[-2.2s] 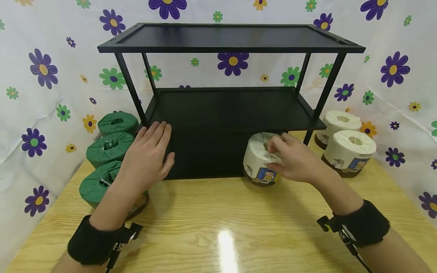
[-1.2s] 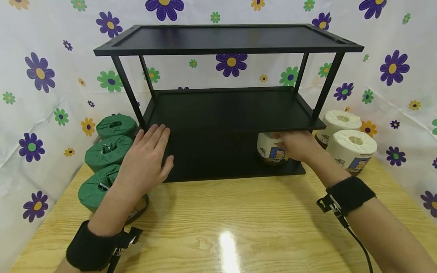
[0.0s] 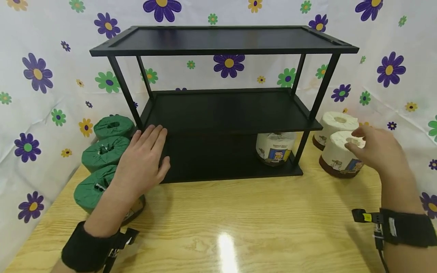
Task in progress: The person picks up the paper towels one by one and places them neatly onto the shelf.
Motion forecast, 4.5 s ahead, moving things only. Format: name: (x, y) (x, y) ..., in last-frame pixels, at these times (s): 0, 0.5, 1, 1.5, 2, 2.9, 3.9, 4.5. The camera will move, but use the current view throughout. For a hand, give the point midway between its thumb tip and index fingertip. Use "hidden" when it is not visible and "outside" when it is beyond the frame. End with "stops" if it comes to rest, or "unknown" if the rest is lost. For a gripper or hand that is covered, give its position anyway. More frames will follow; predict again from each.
white wrapped paper roll: (343, 155) (341, 154) (339, 156) (336, 164) (329, 181) (304, 188) (265, 189) (266, 189)
right hand: (333, 139) (328, 149) (325, 152) (322, 160) (313, 172) (289, 182) (256, 189) (273, 187)

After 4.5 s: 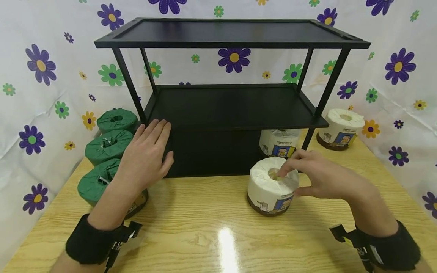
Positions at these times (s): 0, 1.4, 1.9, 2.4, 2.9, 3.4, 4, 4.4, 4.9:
white wrapped paper roll: (272, 187) (271, 187) (270, 188) (269, 188) (262, 179) (247, 161) (240, 151) (242, 147) (243, 148)
right hand: (277, 184) (271, 184) (268, 186) (260, 190) (256, 180) (240, 162) (231, 145) (232, 139) (265, 160)

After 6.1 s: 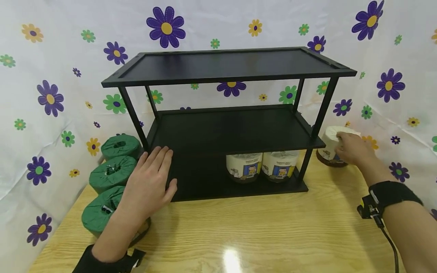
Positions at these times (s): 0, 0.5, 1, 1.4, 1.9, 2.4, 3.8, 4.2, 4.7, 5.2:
white wrapped paper roll: (337, 146) (337, 147) (337, 147) (336, 148) (336, 148) (333, 147) (337, 155) (334, 161) (331, 165) (331, 168)
right hand: (324, 141) (322, 141) (323, 142) (323, 143) (324, 144) (324, 145) (325, 151) (323, 156) (320, 161) (320, 164)

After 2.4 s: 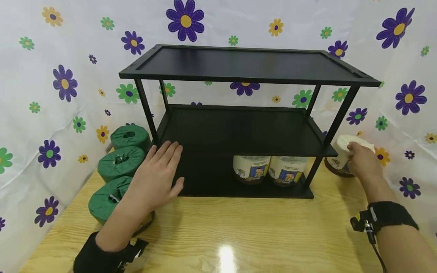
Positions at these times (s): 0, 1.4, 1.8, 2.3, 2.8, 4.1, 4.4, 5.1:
white wrapped paper roll: (346, 155) (349, 164) (346, 170) (343, 174) (343, 177) (341, 196) (337, 201) (320, 211)
right hand: (336, 153) (337, 159) (334, 164) (331, 168) (331, 171) (328, 192) (324, 197) (307, 210)

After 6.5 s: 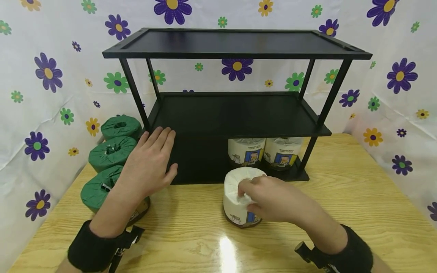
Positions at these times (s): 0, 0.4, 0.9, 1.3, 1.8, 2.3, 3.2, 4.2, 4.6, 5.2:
white wrapped paper roll: (244, 197) (235, 198) (237, 198) (237, 198) (237, 197) (234, 199) (231, 199) (211, 177) (204, 165) (200, 160)
right hand: (238, 200) (229, 200) (242, 191) (242, 194) (241, 196) (238, 199) (223, 201) (202, 178) (194, 165) (190, 154)

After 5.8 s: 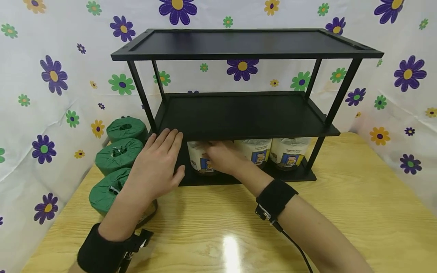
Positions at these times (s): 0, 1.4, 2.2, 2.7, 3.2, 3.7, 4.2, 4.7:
green wrapped paper roll: (121, 198) (121, 198) (121, 198) (121, 198) (126, 202) (131, 201) (156, 206) (203, 196)
left hand: (179, 149) (178, 149) (174, 148) (135, 166) (139, 183) (144, 183) (169, 193) (208, 191)
right hand: (196, 149) (263, 152) (302, 135) stops

